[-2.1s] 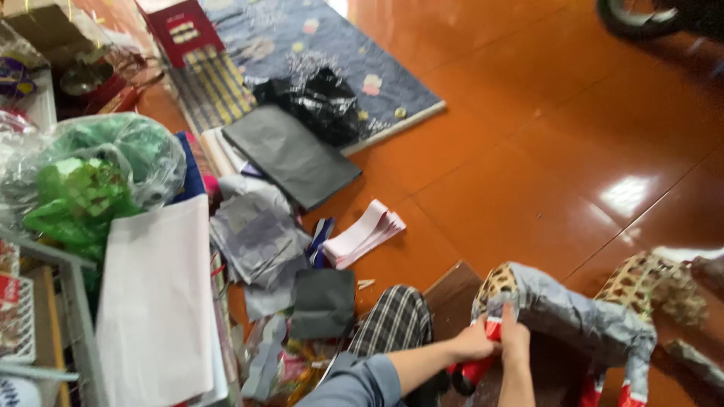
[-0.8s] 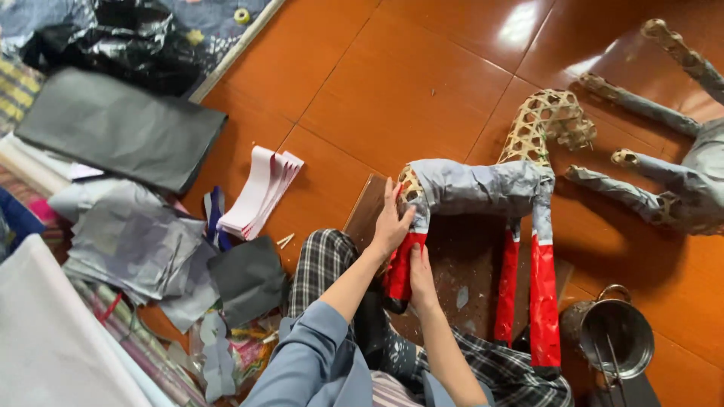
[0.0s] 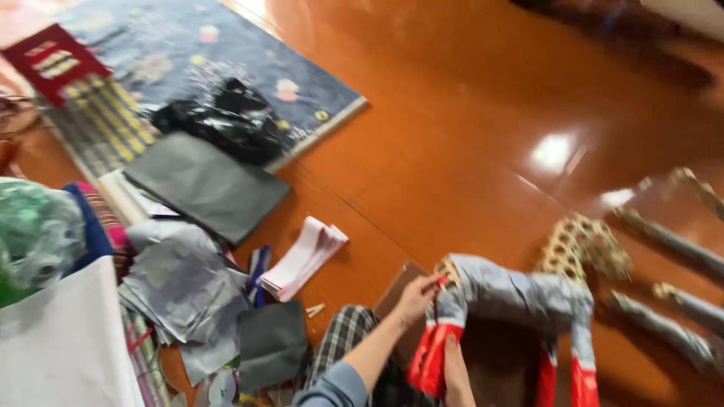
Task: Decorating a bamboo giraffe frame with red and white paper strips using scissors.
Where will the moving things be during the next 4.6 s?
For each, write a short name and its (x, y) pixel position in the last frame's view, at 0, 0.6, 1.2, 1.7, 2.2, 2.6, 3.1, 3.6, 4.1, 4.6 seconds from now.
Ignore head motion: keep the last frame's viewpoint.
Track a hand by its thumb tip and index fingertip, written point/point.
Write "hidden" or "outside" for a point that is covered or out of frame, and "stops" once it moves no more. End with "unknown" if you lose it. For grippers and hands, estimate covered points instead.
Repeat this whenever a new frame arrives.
bamboo animal frame with red legs: (511, 296) (513, 301) (510, 295) (521, 274) (464, 206) (426, 240) (426, 234) (420, 233) (420, 235) (415, 231)
left hand: (438, 287)/(444, 274) (444, 286)/(448, 275) (438, 285)/(452, 280) (441, 307)/(438, 296) (381, 327)/(379, 273) (379, 323)/(361, 279) (396, 287)/(357, 228) (401, 283)/(371, 221) (381, 318)/(350, 264) (372, 331)/(359, 276)

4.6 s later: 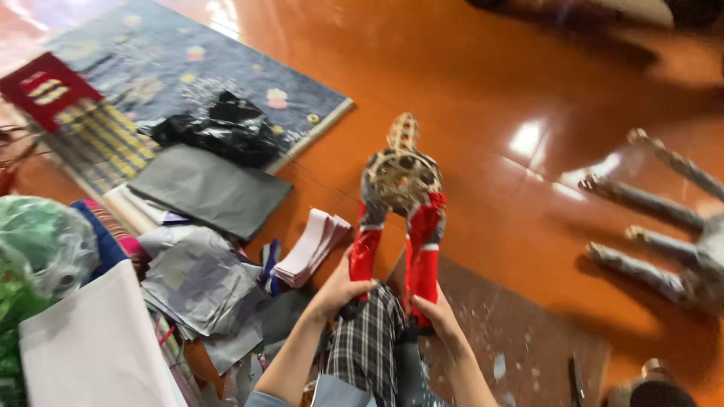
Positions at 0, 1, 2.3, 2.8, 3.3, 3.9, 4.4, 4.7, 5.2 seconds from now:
left hand: (376, 284)/(358, 244) (374, 290)/(360, 245) (431, 371)/(436, 370) (429, 365)/(435, 365) (360, 309)/(360, 311) (298, 310)/(295, 309) (445, 393)/(449, 389) (450, 406)/(451, 401) (452, 406)/(446, 404)

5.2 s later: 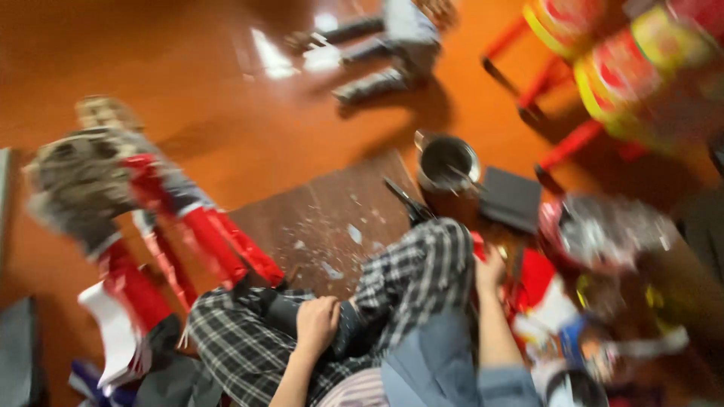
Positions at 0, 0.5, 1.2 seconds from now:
red and white paper strip: (481, 249) (345, 294) (158, 258)
red and white paper strip: hidden (389, 312) (209, 288)
left hand: (339, 304)/(336, 307) (314, 284)/(318, 252) (104, 249)/(123, 252)
right hand: (476, 249)/(483, 243) (346, 292)/(322, 279) (171, 217)/(132, 179)

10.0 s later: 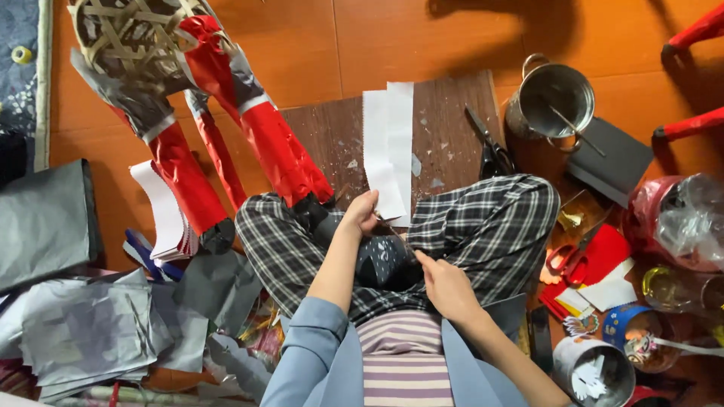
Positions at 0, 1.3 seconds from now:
red and white paper strip: (379, 158) (369, 212)
thin glue stick: (396, 234) (358, 178)
left hand: (384, 185)/(386, 186) (372, 235)/(376, 234)
right hand: (431, 270)/(421, 253) (387, 203)/(376, 191)

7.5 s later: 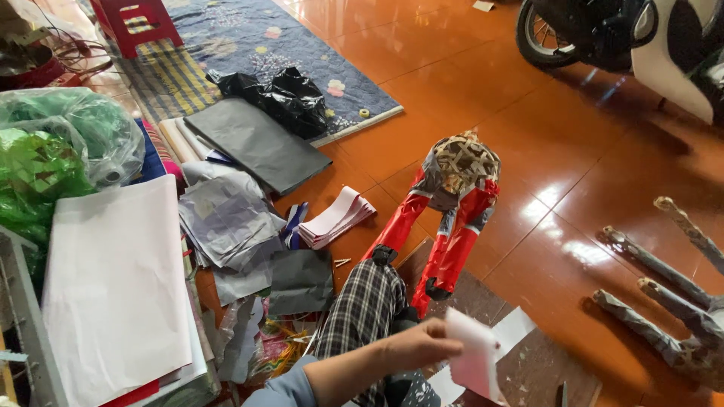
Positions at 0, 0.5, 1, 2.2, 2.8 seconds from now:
red and white paper strip: (475, 353) (360, 313) (439, 235) (460, 201) (464, 205)
left hand: (459, 347)/(483, 336) (336, 265)/(336, 260) (389, 233)/(387, 238) (441, 206)/(447, 197) (443, 194)/(449, 191)

